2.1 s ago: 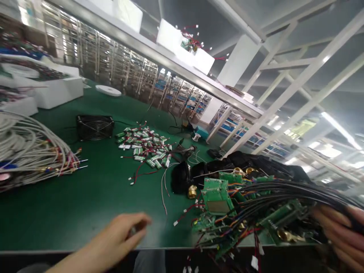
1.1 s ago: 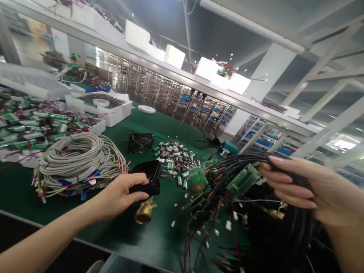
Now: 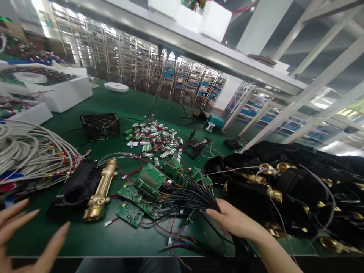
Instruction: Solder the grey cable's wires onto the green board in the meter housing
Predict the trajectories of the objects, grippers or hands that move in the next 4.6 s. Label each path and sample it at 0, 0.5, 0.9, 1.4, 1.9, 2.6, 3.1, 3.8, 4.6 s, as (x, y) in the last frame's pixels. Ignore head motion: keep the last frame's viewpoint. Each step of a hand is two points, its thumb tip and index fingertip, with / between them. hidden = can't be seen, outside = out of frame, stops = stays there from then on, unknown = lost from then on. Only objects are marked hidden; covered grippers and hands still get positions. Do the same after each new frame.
black meter housing with brass pipe: (84, 190) (84, 190) (84, 190) (67, 181) (104, 185) (104, 185) (14, 187) (30, 214) (74, 171)
bundle of green boards with black cables: (173, 197) (183, 180) (182, 179) (185, 181) (190, 192) (190, 182) (187, 182) (180, 180) (180, 180)
thin grey meter cable: (111, 155) (111, 155) (111, 155) (111, 155) (111, 155) (111, 155) (111, 155) (115, 181) (121, 222)
right hand: (205, 208)/(203, 208) (208, 179)/(205, 175) (209, 193)/(212, 196) (211, 194)/(216, 202) (223, 229)/(211, 211) (207, 205)/(211, 185) unknown

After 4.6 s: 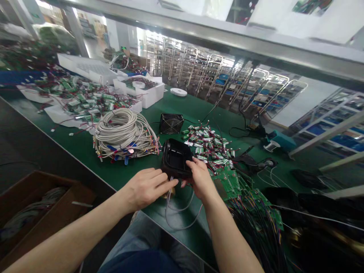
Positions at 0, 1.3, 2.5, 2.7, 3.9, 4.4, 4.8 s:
black meter housing with brass pipe: (177, 161) (180, 168) stops
thin grey meter cable: (179, 212) (114, 170) (103, 180) (104, 182) hidden hidden hidden
left hand: (168, 186)/(176, 182) (77, 155)/(85, 154) (78, 163)/(84, 165) (82, 164)/(85, 164) unknown
right hand: (186, 161)/(184, 159) (187, 164)/(187, 161) (191, 165)/(191, 166) stops

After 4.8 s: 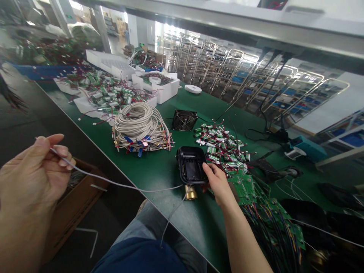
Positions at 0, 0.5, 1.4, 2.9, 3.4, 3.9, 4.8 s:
thin grey meter cable: hidden (157, 233) (208, 250) hidden (193, 214) (164, 226) (152, 231)
right hand: (203, 162)/(200, 166) (187, 200)/(184, 206) (207, 216)/(199, 232) unknown

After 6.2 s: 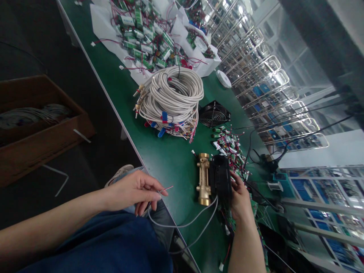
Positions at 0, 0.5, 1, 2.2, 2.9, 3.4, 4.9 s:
thin grey meter cable: (168, 226) (169, 226) (168, 226) (167, 256) outside outside (187, 221)
left hand: (163, 197)/(166, 197) (162, 191)/(166, 191) (162, 190)/(166, 190) (165, 257)/(162, 253) (207, 207)/(225, 196) outside (209, 189)/(207, 183)
right hand: (224, 179)/(228, 169) (224, 177)/(228, 168) (224, 178)/(228, 168) (222, 213)/(218, 209) outside outside outside

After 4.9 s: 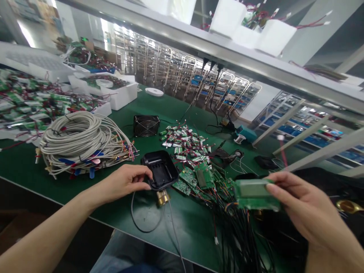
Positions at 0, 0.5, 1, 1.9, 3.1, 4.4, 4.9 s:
black meter housing with brass pipe: (160, 171) (162, 170) (165, 178) (156, 214) (156, 214) (155, 183) (162, 183)
green board with display and black cable: (256, 195) (249, 157) (243, 122) (177, 174) (177, 168) hidden hidden
thin grey meter cable: (139, 227) (136, 221) (153, 225) (161, 240) (153, 259) (169, 235) (166, 228)
left hand: (150, 185)/(150, 181) (151, 180)/(154, 172) (167, 178)/(164, 172) (152, 177)/(156, 177) (142, 214)/(143, 216) (153, 199)/(156, 201) (160, 177)/(164, 179)

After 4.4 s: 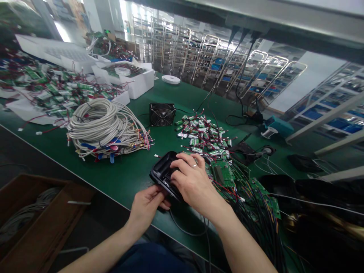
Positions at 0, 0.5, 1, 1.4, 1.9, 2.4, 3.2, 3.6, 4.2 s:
left hand: (167, 190)/(170, 193) (175, 170)/(179, 172) (175, 174)/(176, 181) (175, 179)/(175, 183) (174, 181)/(174, 180) (165, 187)/(171, 170) (169, 176)/(167, 174) (168, 174)/(166, 174) unknown
right hand: (173, 177)/(172, 179) (183, 171)/(181, 172) (184, 171)/(180, 168) (183, 172)/(182, 175) (180, 171)/(179, 174) (158, 186)/(156, 179) (167, 170)/(168, 172) (173, 168)/(174, 172) (185, 167)/(185, 168)

